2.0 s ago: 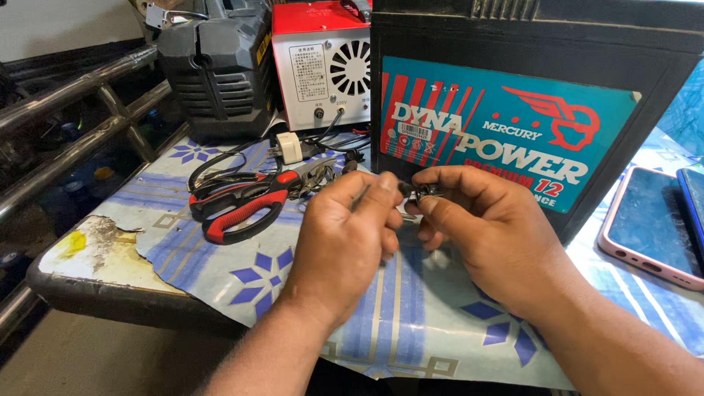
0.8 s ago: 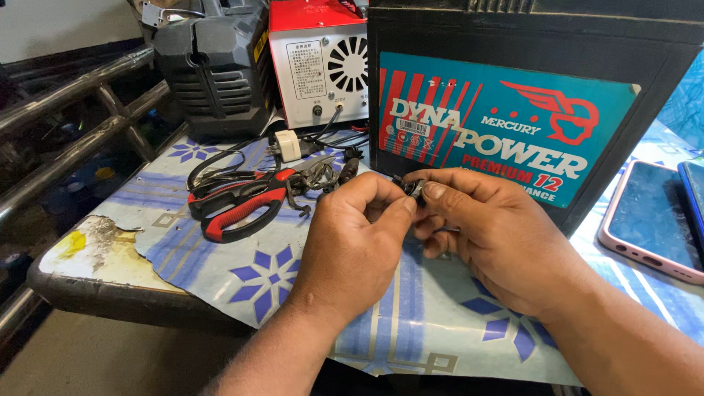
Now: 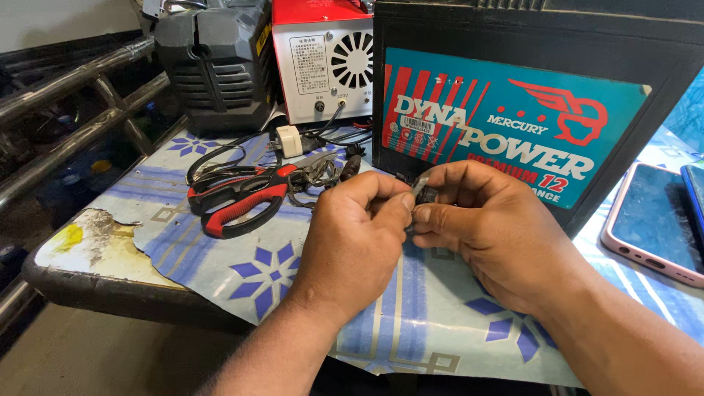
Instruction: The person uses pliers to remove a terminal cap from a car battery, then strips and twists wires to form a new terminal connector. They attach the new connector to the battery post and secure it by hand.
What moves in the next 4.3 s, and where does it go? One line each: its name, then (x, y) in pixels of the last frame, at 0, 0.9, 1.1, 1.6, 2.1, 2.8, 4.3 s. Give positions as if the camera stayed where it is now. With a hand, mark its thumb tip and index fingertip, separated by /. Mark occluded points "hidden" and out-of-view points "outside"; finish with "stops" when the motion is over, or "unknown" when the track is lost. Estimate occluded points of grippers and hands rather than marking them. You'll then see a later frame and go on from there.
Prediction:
left hand: (410, 196)/(414, 202) (412, 202)/(411, 214) (412, 200)/(411, 216) (412, 202)/(409, 211) (423, 208)/(421, 190) (415, 205)/(415, 194) (416, 207)/(416, 189)
right hand: (426, 206)/(424, 186) (449, 170)/(428, 186) (444, 175)/(423, 186) (443, 179)/(434, 191) (438, 184)/(429, 201) (437, 191)/(419, 184) (441, 182)/(431, 189)

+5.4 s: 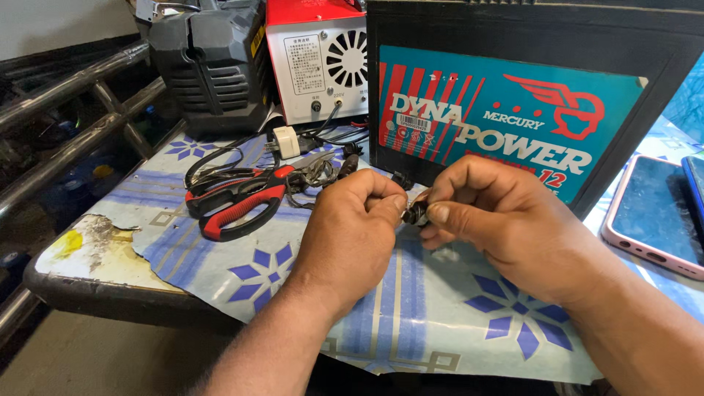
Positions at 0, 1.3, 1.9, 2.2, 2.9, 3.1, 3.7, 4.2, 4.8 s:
black battery vent cap with rubber wrap: (416, 213) (429, 192) (430, 178) (436, 177) (415, 219) (418, 222) (430, 197) (430, 199) (434, 184)
left hand: (402, 197)/(408, 206) (416, 211)/(419, 207) (424, 213)/(425, 225) (415, 195)/(415, 213) (414, 197)/(412, 217) (414, 201)/(408, 216) (417, 201)/(424, 190) (416, 202)/(422, 196) (415, 193)/(428, 180)
right hand: (438, 212)/(436, 209) (438, 191)/(442, 190) (457, 166)/(459, 170) (467, 166)/(465, 167) (429, 226)/(430, 221) (428, 228)/(428, 223) (447, 184)/(430, 182) (446, 182)/(438, 191) (452, 179)/(445, 178)

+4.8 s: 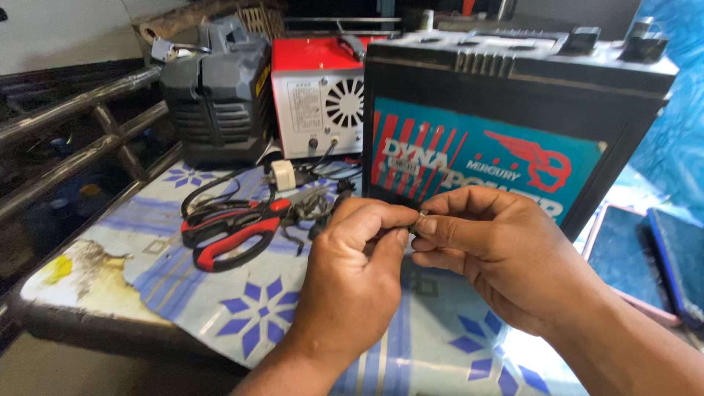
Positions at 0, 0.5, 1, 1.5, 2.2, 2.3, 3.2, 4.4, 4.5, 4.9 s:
black battery vent cap with rubber wrap: (418, 222) (479, 102) (564, 19) (527, 23) (521, 32) (520, 33) (525, 33) (520, 28) (524, 24) (519, 34)
left hand: (401, 231)/(412, 219) (441, 125)/(440, 102) (435, 62)/(438, 20) (445, 56)/(440, 31) (444, 59)/(440, 34) (444, 58)/(441, 35) (444, 59)/(440, 32) stops
right hand: (434, 218)/(429, 215) (493, 118)/(492, 100) (588, 16)/(583, 2) (535, 16)/(531, 11) (528, 35)/(516, 24) (528, 37)/(512, 25) (522, 30)/(510, 21) (529, 3)/(512, 4) (534, 14)/(506, 20) (511, 27)/(527, 29)

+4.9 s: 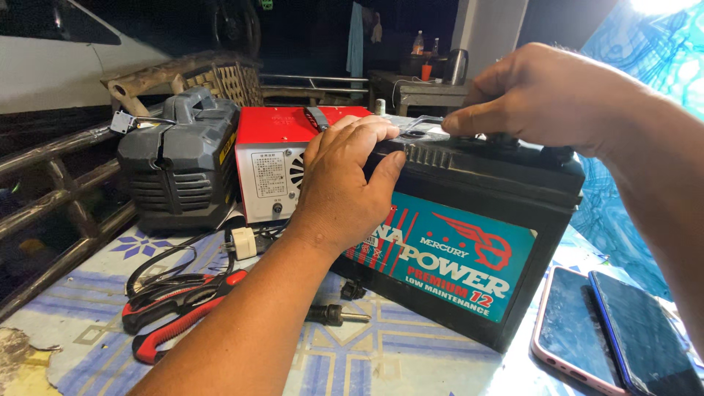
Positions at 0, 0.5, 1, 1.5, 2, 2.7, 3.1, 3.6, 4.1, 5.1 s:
red and black scissors: (183, 309) (183, 309) (183, 309) (183, 309) (183, 309) (231, 283) (223, 288) (274, 253) (396, 237) (375, 198)
left hand: (399, 159)/(396, 131) (400, 159)/(397, 132) (401, 160)/(398, 130) (398, 161)/(396, 134) (399, 161)/(397, 132) (233, 300)/(230, 283) (207, 318)/(207, 284) (260, 259)/(273, 242) (390, 281)/(355, 217) (364, 222)/(343, 189)
right hand: (455, 131)/(470, 130) (467, 134)/(480, 132) (470, 130)/(468, 120) (458, 134)/(443, 123) (471, 130)/(474, 129) (307, 273)/(307, 245) (313, 286)/(322, 272) (335, 222)/(308, 223) (391, 165)/(379, 180) (440, 189)/(429, 185)

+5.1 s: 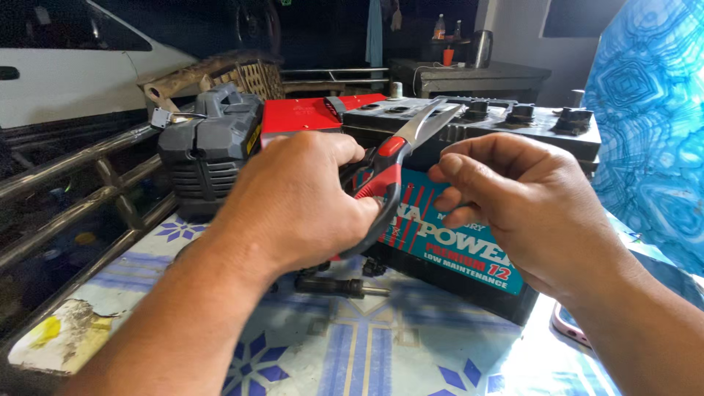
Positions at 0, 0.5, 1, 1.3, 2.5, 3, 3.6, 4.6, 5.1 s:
red and black scissors: (385, 165) (376, 152) (382, 141) (373, 140) (362, 144) (371, 164) (380, 184) (272, 213) (226, 221)
left hand: (379, 198)/(359, 168) (358, 184)/(367, 157) (376, 171)/(371, 150) (375, 168)/(368, 145) (351, 169)/(350, 155) (379, 191)/(378, 175) (393, 204)/(380, 173) (281, 213)/(272, 189) (243, 229)/(213, 220)
right hand: (454, 162)/(444, 161) (448, 166)/(438, 173) (514, 128)/(533, 99) (485, 144)/(512, 123) (491, 121)/(489, 114) (475, 110)/(501, 94) (491, 109)/(485, 99) (502, 117)/(475, 96) (453, 100)/(430, 72)

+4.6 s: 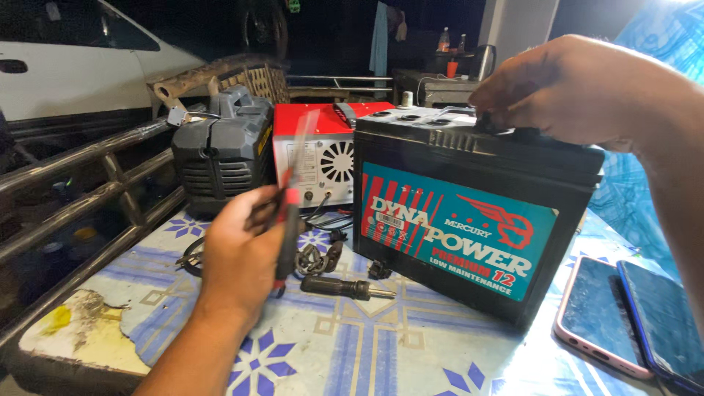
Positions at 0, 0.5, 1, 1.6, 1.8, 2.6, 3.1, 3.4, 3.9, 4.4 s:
red and black scissors: (288, 209) (240, 217) (236, 217) (297, 242) (298, 255) (303, 245) stops
dark rubber strip: hidden hidden hidden (338, 260) (342, 262) (329, 252) (261, 238) (273, 237) (346, 267) (341, 251)
left hand: (294, 211)/(285, 187) (254, 226)/(225, 216) (248, 226)/(240, 211) (300, 257)/(285, 240) (292, 251)/(283, 245) (327, 258)/(322, 255) (273, 231)/(284, 254) (286, 233)/(294, 249) (351, 279)/(347, 254) (320, 252)/(319, 220)
right hand: (511, 125)/(485, 104) (468, 106)/(447, 79) (291, 271)/(292, 249) (338, 254)/(329, 249) (346, 258)/(336, 244) (353, 235)/(349, 242) (364, 252)/(362, 248) (374, 264)/(356, 257) (356, 248)/(352, 257) (354, 262)/(342, 260)

